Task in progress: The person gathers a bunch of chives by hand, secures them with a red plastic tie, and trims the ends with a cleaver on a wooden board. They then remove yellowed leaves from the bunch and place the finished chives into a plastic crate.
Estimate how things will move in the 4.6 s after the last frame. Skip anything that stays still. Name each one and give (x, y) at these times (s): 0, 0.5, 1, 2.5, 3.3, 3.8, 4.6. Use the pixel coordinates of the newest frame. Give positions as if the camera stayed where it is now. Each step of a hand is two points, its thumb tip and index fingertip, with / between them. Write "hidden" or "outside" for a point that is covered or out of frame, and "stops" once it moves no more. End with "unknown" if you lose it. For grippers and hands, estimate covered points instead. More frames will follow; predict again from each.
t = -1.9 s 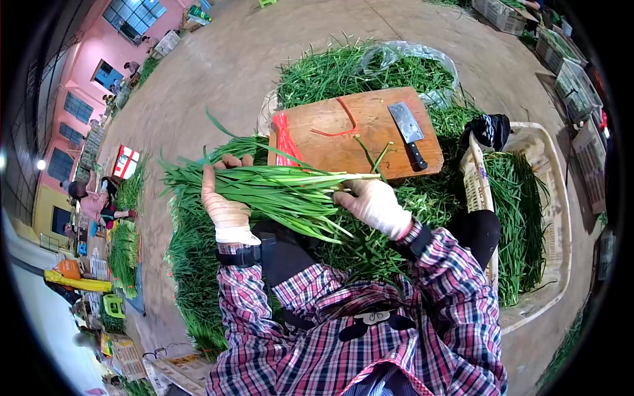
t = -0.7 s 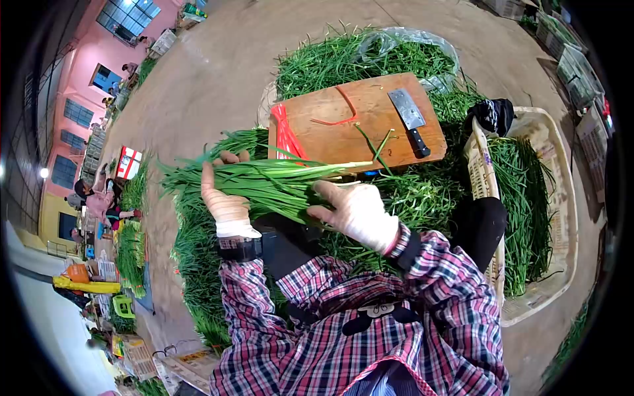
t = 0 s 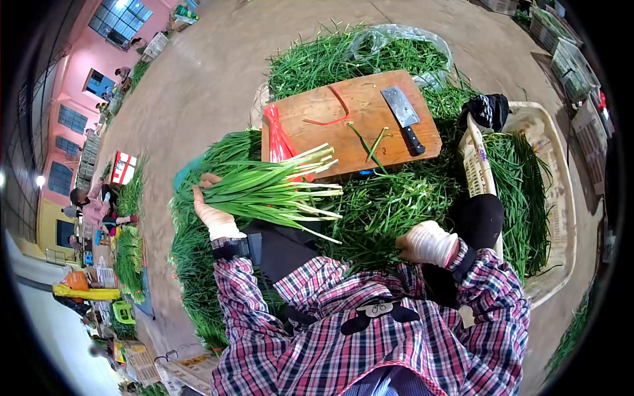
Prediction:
bunch of green chives: (256, 190) (255, 196) (254, 196) (262, 204) (251, 180) (296, 170) (406, 202)
left hand: (192, 186)/(203, 183) (181, 184)/(192, 183) (179, 179)/(188, 183) (190, 187)/(199, 190) (203, 144)/(218, 148) (277, 156)/(294, 162) (361, 165)/(379, 157)
right hand: (405, 257)/(407, 247) (367, 217)/(358, 194) (371, 238)/(366, 242) (399, 222)/(408, 219) (371, 228)/(377, 183) (384, 211)/(325, 203) (409, 209)/(383, 192)

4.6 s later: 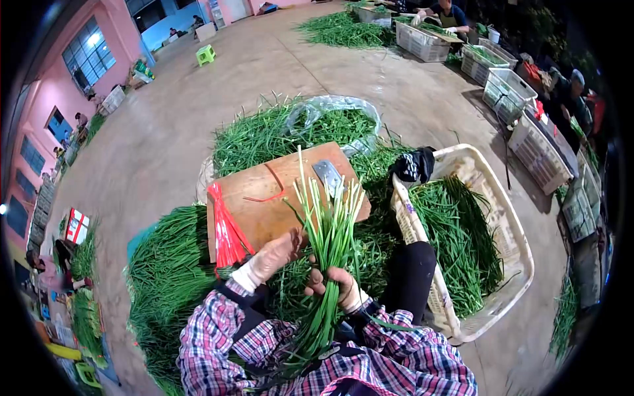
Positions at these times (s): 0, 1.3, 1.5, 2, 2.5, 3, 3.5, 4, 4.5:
bunch of green chives: (331, 265) (324, 267) (322, 263) (318, 260) (315, 255) (269, 175) (279, 207) (276, 208) (266, 183)
black-handled cleaver: (332, 181) (332, 181) (332, 181) (332, 181) (332, 183) (341, 183) (348, 192) (342, 201) (351, 188)
left hand: (288, 240)/(306, 230) (327, 228)/(349, 231) (327, 227)/(350, 230) (323, 226)/(338, 232) (319, 229)/(329, 232) (302, 169)/(295, 156) (311, 194)/(309, 192) (312, 196)/(310, 192) (301, 172)/(295, 162)
right hand: (334, 270)/(311, 259) (319, 176)/(318, 186) (318, 187)/(324, 199) (339, 215)/(334, 214) (330, 193)/(326, 195) (349, 189)/(354, 177) (349, 204)/(352, 195) (345, 211)/(348, 211) (351, 200)/(355, 199)

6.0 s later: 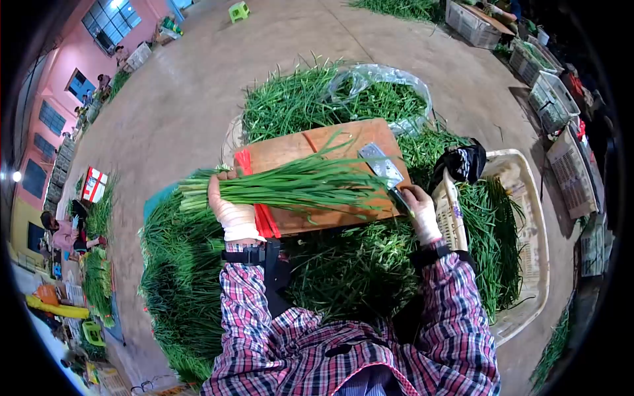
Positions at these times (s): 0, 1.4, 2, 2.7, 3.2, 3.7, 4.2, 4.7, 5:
bunch of green chives: (282, 185) (349, 209) (316, 222) (314, 236) (316, 233) (316, 232) (317, 242) (307, 248) (315, 252)
chive stalk with flower bud: hidden hidden (360, 176) (363, 220) (369, 228) (370, 220) (356, 200) (344, 257) (333, 224)
left hand: (213, 176)/(222, 178) (354, 257)/(353, 226) (334, 252)/(342, 244) (331, 261)/(341, 259) (333, 262)/(337, 251) (319, 242)/(328, 248) (321, 260)/(333, 251) (300, 237)/(317, 243) (315, 245)/(328, 248)
right hand: (404, 191)/(401, 188) (330, 267)/(321, 250) (387, 220)/(382, 199) (397, 202)/(384, 203) (410, 213)/(400, 211) (417, 196)/(405, 195) (373, 162)/(366, 166) (348, 245)/(341, 245) (340, 213)/(332, 216)

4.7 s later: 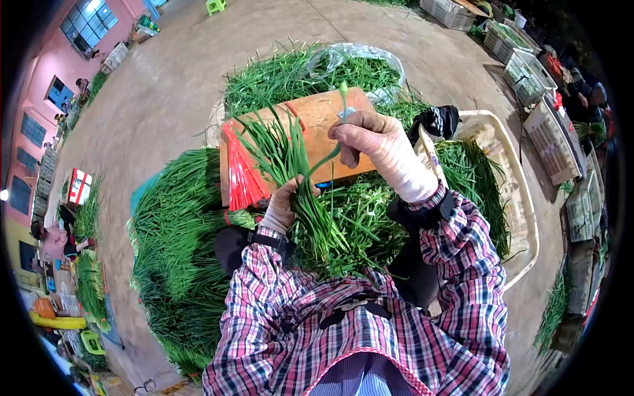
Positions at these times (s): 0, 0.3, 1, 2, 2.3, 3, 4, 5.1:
bunch of green chives: (300, 188) (307, 191) (305, 183) (312, 182) (312, 182) (267, 181) (270, 194) (257, 202)
chive stalk with flower bud: (339, 147) (327, 120) (334, 110) (374, 148) (380, 146) hidden hidden hidden
left hand: (293, 176)/(308, 185) (307, 182)/(319, 187) (305, 180)/(315, 185) (317, 187)/(323, 180) (316, 186)/(319, 179) (264, 167)/(273, 168) (224, 163)/(224, 175) (202, 177)/(210, 181)
right hand: (342, 130)/(335, 138) (332, 106)/(325, 116) (339, 93)/(333, 102) (338, 158)/(332, 162) (338, 160)/(331, 165) (521, 250)/(517, 246) (368, 244)/(369, 225) (351, 233)/(349, 201)

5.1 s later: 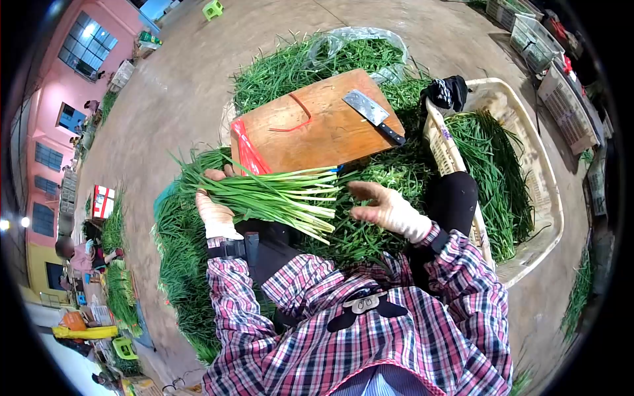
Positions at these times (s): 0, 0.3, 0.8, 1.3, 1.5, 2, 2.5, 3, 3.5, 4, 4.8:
left hand: (204, 175)/(212, 178) (207, 179)/(216, 180) (198, 189)/(204, 186) (203, 190)/(207, 185) (205, 193)/(211, 190) (209, 190)/(215, 190) (208, 199)/(212, 198) (200, 197)/(206, 195) (208, 185)/(216, 184) (209, 185)/(217, 187) (215, 174)/(220, 180)
right hand: (354, 217)/(352, 184) (322, 204)/(319, 193) (350, 217)/(346, 205) (317, 216)/(320, 211) (323, 216)/(322, 218) (315, 216)/(319, 208) (346, 213)/(343, 214) (365, 212)/(364, 208) (307, 209)/(311, 196) (341, 238)/(340, 235) (338, 208)/(336, 194)

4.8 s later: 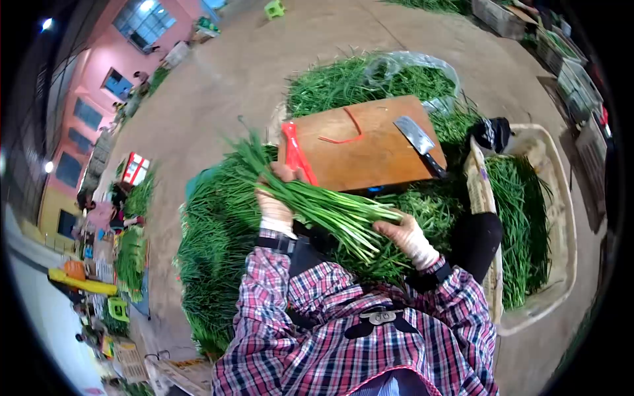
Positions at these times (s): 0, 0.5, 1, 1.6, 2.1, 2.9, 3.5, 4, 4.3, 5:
bunch of green chives: (307, 201) (319, 195) (309, 201) (299, 168) (382, 160) (425, 164) (406, 164) (369, 160) (377, 194) (380, 198)
left hand: (268, 170)/(272, 176) (284, 165)/(291, 167) (267, 166)/(275, 171) (284, 149)/(296, 152) (387, 142)/(392, 144) (399, 221)/(389, 186) (384, 209)/(385, 205) (328, 214)/(326, 209) (318, 233)/(321, 222) (316, 226)/(321, 215)
right hand: (376, 225)/(376, 211) (398, 218)/(393, 212) (403, 240)/(395, 239) (382, 246)/(392, 185) (364, 208)/(367, 187) (404, 174)/(401, 179) (408, 175)/(404, 174) (481, 189)/(469, 183) (516, 168)/(510, 150) (472, 198)/(471, 177)

